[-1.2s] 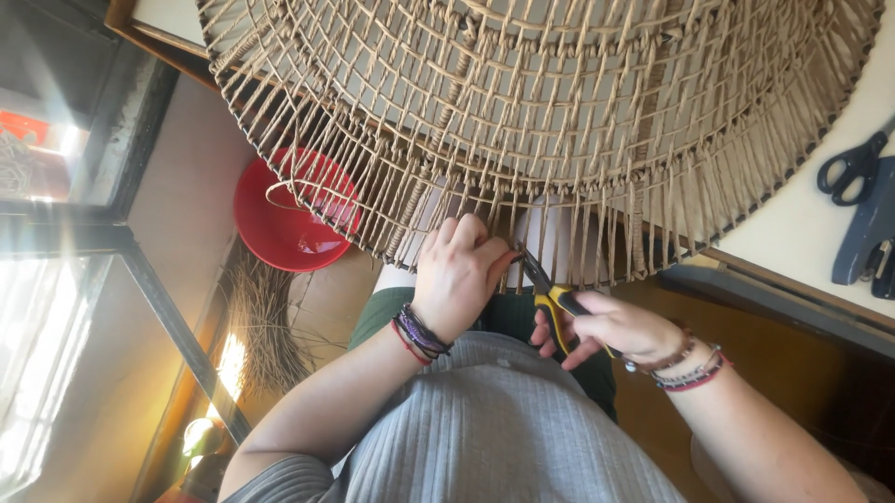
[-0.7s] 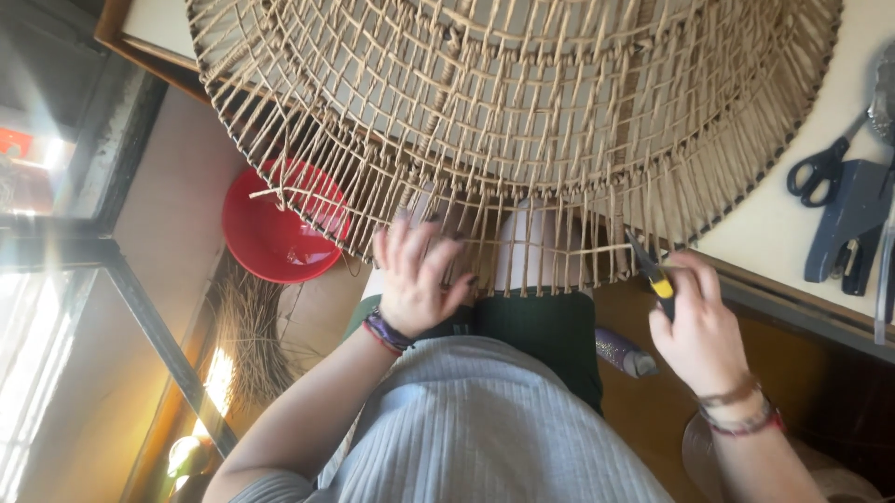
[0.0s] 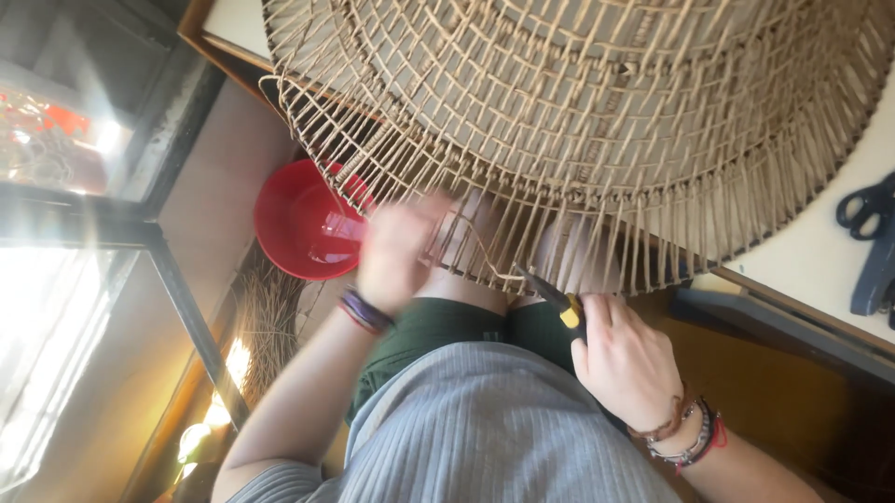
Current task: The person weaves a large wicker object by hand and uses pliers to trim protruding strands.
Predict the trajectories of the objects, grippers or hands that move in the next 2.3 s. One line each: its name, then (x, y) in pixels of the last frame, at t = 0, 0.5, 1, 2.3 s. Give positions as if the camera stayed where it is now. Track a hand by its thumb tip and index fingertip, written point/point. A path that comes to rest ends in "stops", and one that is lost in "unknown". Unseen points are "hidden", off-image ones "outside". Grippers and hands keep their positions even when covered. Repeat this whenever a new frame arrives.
yellow and black pliers: (566, 310) (506, 288) (559, 289) (595, 312)
large woven wicker shade: (573, 119) (543, 121) (535, 116) (568, 130)
thin wicker weaving strand: (482, 254) (468, 228) (484, 238) (548, 266)
left hand: (438, 229)/(445, 218) (455, 235)/(446, 238) (453, 227)/(442, 225) (545, 264)/(537, 258)
right hand: (583, 343)/(586, 305) (528, 332)/(489, 318) (579, 311)/(571, 286) (607, 345)/(593, 345)

